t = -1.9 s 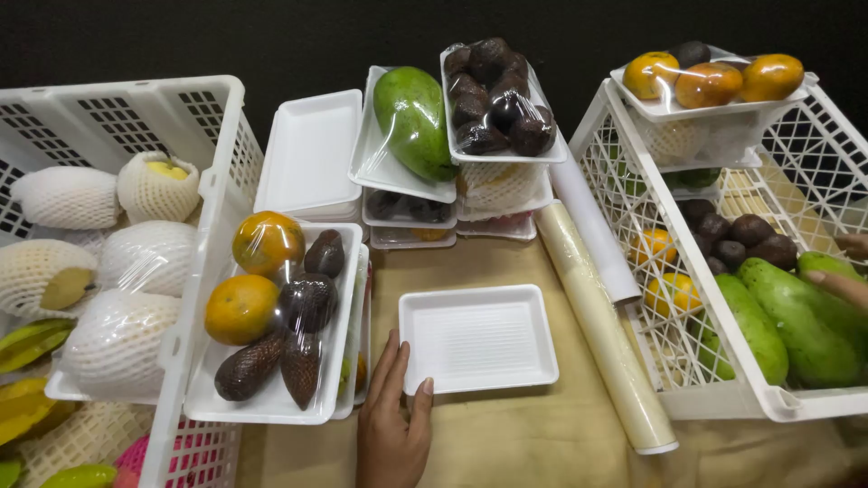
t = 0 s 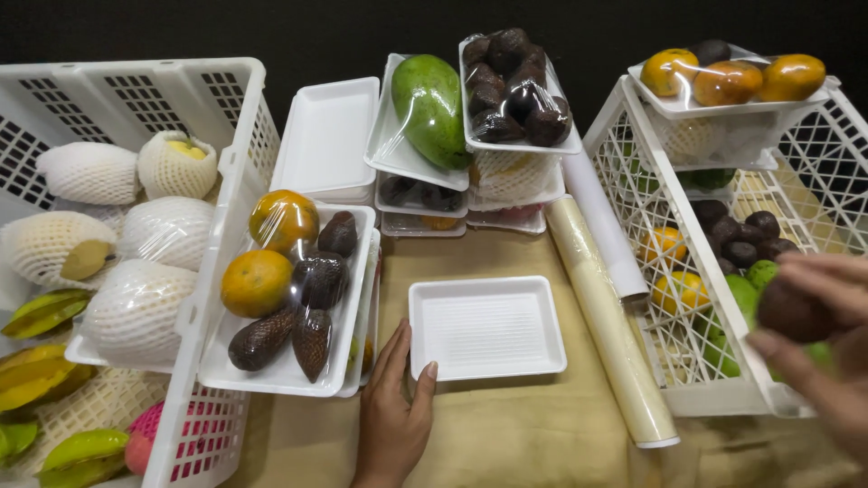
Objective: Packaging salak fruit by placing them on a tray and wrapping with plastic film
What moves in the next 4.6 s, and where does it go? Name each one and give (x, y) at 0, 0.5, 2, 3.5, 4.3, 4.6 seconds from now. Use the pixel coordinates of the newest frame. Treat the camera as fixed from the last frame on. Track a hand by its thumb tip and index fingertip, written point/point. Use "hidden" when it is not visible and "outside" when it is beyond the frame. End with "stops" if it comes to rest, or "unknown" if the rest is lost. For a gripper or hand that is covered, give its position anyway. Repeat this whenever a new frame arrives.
brown salak fruit: (795, 309) (530, 316) stops
brown salak fruit: hidden hidden hidden (781, 303) (503, 317) (501, 318)
left hand: (430, 368)/(406, 325) (427, 367)/(407, 329) (425, 370)/(412, 334) (433, 368)/(422, 338) stops
right hand: (723, 364)/(758, 294) (517, 337)/(535, 297) (762, 234)/(778, 192) (760, 337)/(783, 288) (496, 335)/(497, 307) (501, 347)/(500, 306)

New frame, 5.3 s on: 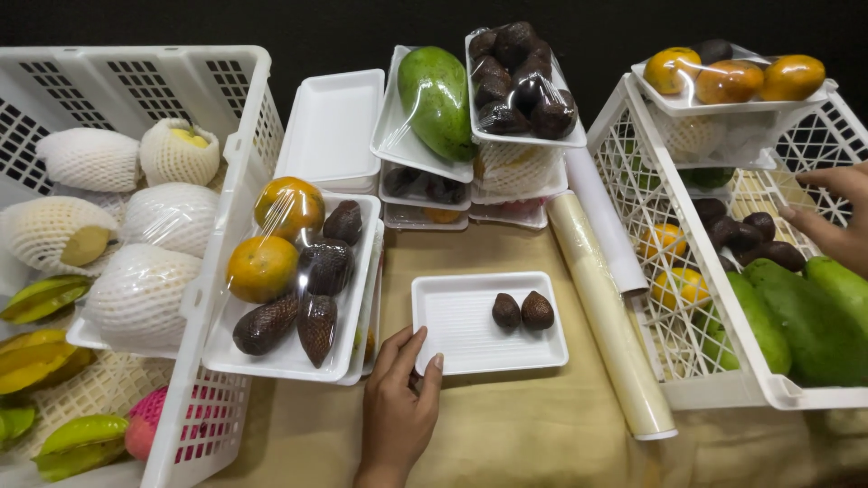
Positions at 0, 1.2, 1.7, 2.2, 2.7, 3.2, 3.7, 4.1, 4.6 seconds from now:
brown salak fruit: hidden hidden hidden (753, 267) (472, 306) stops
right hand: (784, 207)/(800, 174) (755, 249)/(768, 243) unknown

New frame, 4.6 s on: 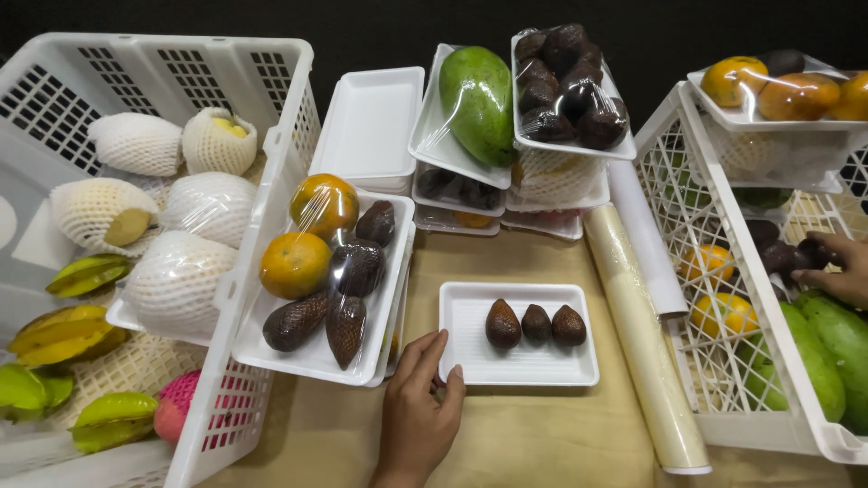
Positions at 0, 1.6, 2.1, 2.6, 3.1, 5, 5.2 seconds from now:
brown salak fruit: hidden (856, 352) (561, 360) stops
brown salak fruit: hidden (815, 242) (815, 242) (815, 242) (815, 242) hidden (769, 344)
right hand: (793, 273)/(806, 229) (825, 393)/(821, 333) (564, 381)/(569, 348) (646, 395)/(657, 349) (841, 255)/(861, 228) unknown

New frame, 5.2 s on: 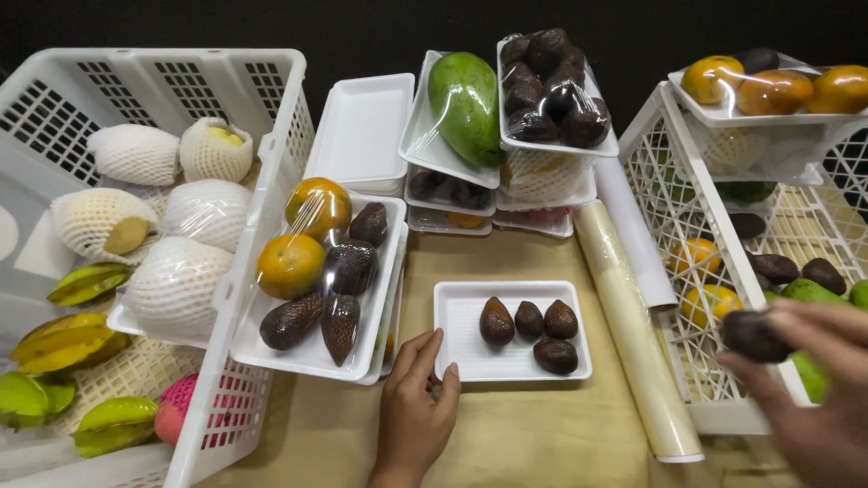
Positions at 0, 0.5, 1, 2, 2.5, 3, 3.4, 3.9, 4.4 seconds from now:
brown salak fruit: (757, 335) (502, 365) (496, 357) (505, 353) stops
brown salak fruit: (747, 225) (747, 225) (747, 225) (747, 225) (747, 225) (747, 225) (754, 234) (757, 232) (780, 238)
right hand: (729, 346)/(756, 339) (500, 378)/(505, 356) (508, 378)/(503, 347) (790, 249)/(802, 215) (750, 253)/(762, 246) (768, 252)/(780, 240) (755, 253)/(752, 225) (749, 246)/(747, 224) (786, 268)/(781, 223)

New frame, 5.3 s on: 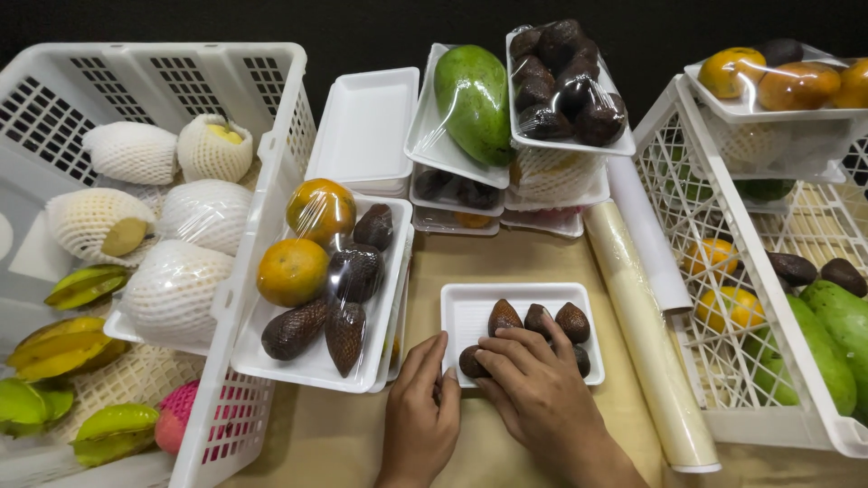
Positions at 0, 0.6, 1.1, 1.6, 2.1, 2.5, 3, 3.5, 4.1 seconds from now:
brown salak fruit: (475, 361) (487, 380) stops
brown salak fruit: hidden hidden hidden hidden hidden hidden (774, 250) (785, 243) (760, 320)
white foam tray: (521, 335) (521, 335) (524, 347) (525, 357) stops
left hand: (448, 370)/(446, 334) (459, 369)/(459, 348) (451, 378)/(446, 342) (453, 391)/(446, 355) stops
right hand: (479, 376)/(477, 354) (556, 391)/(551, 352) (825, 248)/(843, 224) (773, 256)/(769, 216) (774, 264)/(757, 250) (748, 271)/(734, 231) (741, 272)/(730, 242) (774, 252)/(756, 226) (749, 353)/(775, 290)

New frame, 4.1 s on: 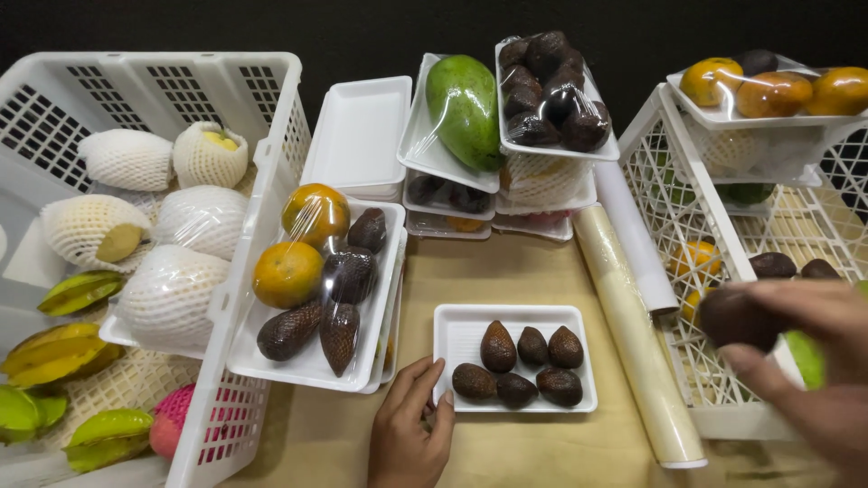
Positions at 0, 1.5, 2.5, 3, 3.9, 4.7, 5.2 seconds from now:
brown salak fruit: (739, 319) (460, 341) stops
roll of plastic film: (639, 335) (639, 335) (639, 335) (634, 332) (585, 354) (515, 380) (514, 387)
left hand: (446, 394)/(443, 363) (441, 400)/(441, 353) (445, 399)/(447, 357) (448, 396)/(448, 355) (500, 432)/(491, 385) (548, 429)/(499, 360) (552, 436)/(503, 359)
right hand: (730, 351)/(752, 289) (453, 354)/(465, 333) (636, 374)/(659, 330) (625, 379)/(665, 322) (579, 466)/(647, 391) (566, 392)/(564, 376) (563, 371)/(551, 371)

